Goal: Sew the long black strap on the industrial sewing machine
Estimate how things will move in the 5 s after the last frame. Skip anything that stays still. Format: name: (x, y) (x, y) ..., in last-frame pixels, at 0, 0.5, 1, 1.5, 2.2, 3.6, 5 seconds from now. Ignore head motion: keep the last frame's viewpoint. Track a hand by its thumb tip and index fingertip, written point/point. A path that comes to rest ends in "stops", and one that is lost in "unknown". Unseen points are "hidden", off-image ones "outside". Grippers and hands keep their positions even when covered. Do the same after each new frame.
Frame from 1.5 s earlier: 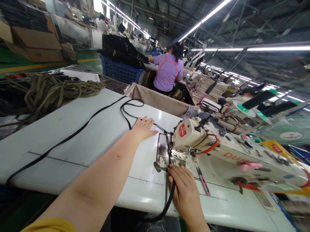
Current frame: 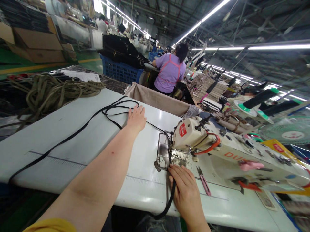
long black strap: (127, 113) (126, 114) (119, 114) (113, 108) (130, 113) (132, 112) (128, 110)
left hand: (145, 118)/(144, 108) (152, 123)/(146, 114) (143, 117)/(137, 112) (131, 115)/(133, 114) (120, 110)/(121, 109) (123, 113)/(123, 112) unknown

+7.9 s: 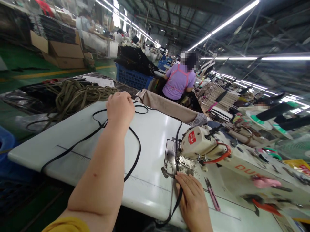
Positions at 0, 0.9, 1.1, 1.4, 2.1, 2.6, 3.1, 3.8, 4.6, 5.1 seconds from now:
long black strap: (136, 112) (132, 125) (138, 130) (137, 129) (126, 121) (130, 127) (124, 121) (124, 120) (140, 119) (144, 120)
left hand: (131, 99)/(132, 99) (108, 93)/(106, 93) (115, 102)/(110, 92) (122, 102)/(122, 95) (143, 114)/(145, 113) (166, 143)/(171, 134) (138, 119)/(139, 119) (104, 96)/(99, 89) (134, 105)/(135, 103) (140, 110)/(142, 109)

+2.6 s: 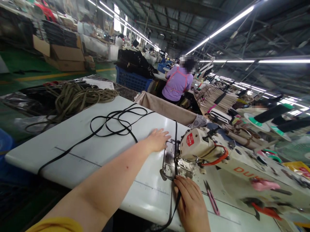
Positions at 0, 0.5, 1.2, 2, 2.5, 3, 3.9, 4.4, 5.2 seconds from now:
long black strap: (129, 129) (123, 123) (122, 122) (138, 120) (143, 122) (129, 131) stops
left hand: (165, 145)/(170, 136) (136, 121)/(138, 121) (102, 98)/(97, 91) (132, 107)/(134, 105) (139, 111)/(141, 111) (169, 154)/(167, 138) (143, 124)/(142, 116) (149, 128)/(147, 122) (154, 132)/(156, 126)

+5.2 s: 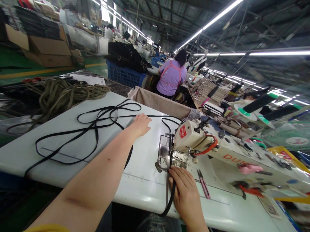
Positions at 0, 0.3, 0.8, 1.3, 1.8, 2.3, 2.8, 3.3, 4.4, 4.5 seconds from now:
left hand: (149, 127)/(151, 121) (146, 126)/(146, 118) (136, 118)/(136, 116) (135, 119)/(134, 117) (135, 120)/(134, 118) (136, 120)/(135, 118) (139, 121)/(140, 119) (141, 123)/(142, 120) (141, 130)/(143, 126) (143, 131)/(144, 126)

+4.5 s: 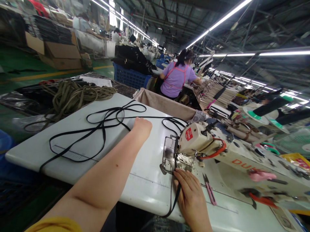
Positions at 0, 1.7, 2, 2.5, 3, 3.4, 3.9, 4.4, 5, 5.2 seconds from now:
long black strap: (127, 127) (124, 118) (128, 118) (139, 117) stops
left hand: (148, 132)/(149, 128) (107, 101)/(94, 91) (116, 101)/(110, 91) (134, 107)/(134, 102) stops

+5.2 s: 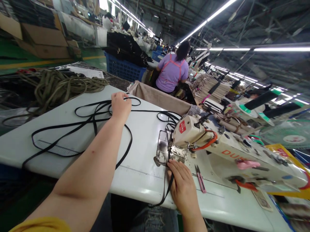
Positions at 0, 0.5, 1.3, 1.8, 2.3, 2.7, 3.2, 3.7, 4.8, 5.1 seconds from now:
long black strap: (133, 111) (128, 128) (123, 124) (125, 127) (122, 123) (120, 120) (142, 118) (137, 113) (133, 111) (130, 112)
left hand: (127, 101)/(128, 96) (130, 101)/(133, 100) (158, 128)/(168, 129) (165, 138)/(169, 139) (153, 125)/(154, 126) (145, 120)/(146, 122) (140, 116)/(140, 118) (138, 106)/(137, 106) (117, 92)/(118, 90) (112, 89)/(114, 87)

